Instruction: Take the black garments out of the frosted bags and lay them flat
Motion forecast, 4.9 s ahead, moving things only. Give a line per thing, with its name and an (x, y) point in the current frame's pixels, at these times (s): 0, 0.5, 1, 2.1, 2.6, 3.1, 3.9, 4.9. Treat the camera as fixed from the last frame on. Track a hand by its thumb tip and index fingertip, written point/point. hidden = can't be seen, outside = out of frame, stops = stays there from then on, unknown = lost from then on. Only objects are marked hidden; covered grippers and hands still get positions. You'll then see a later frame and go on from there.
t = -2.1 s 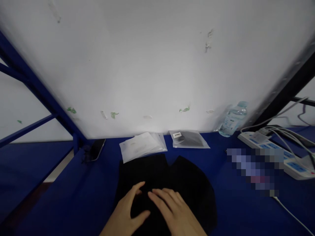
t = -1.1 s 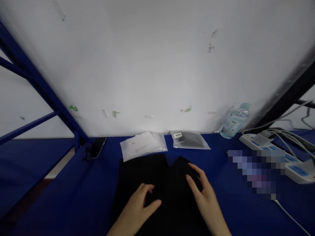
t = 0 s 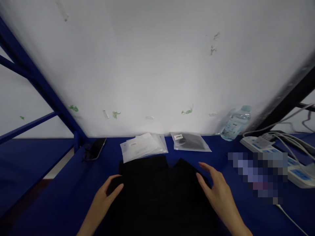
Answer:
black shorts: (165, 197) (162, 198) (163, 199) (161, 182) stops
frosted bag with barcode label: (191, 142) (191, 142) (191, 142) (191, 142) (191, 142) (193, 141) (160, 196) (160, 199)
left hand: (123, 183)/(123, 177) (108, 223)/(111, 222) (107, 218)/(116, 204) (140, 192)/(142, 173) unknown
right hand: (197, 174)/(199, 164) (202, 196)/(198, 191) (203, 201)/(198, 194) (194, 177)/(187, 176) (192, 150)/(191, 149) (198, 143)/(197, 143) (177, 175)/(175, 166) (185, 190)/(179, 181)

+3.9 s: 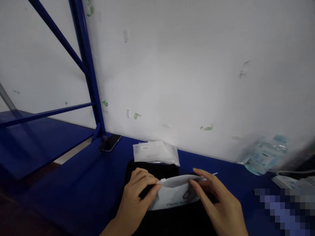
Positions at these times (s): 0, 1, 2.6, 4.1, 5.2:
frosted bag with barcode label: (177, 193) (176, 194) (154, 150) (147, 150) (147, 150)
left hand: (158, 183)/(161, 187) (150, 186)/(154, 192) (142, 137)/(141, 135) (135, 180)/(135, 181) (120, 231)/(130, 227)
right hand: (194, 183)/(192, 173) (203, 201)/(197, 188) outside/(168, 215) (212, 197)/(215, 193) unknown

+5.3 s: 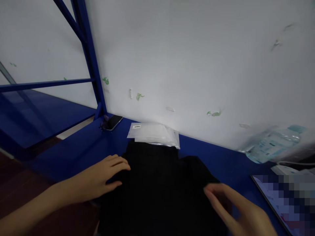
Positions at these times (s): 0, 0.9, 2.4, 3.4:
black shorts: (163, 193) (163, 190) (169, 180) (169, 180)
left hand: (118, 181)/(132, 174) (150, 160)/(158, 160) (160, 173)/(165, 154) (153, 166)/(159, 150)
right hand: (200, 187)/(198, 187) (197, 175)/(196, 169) (191, 181)/(196, 161) (197, 179)/(199, 162)

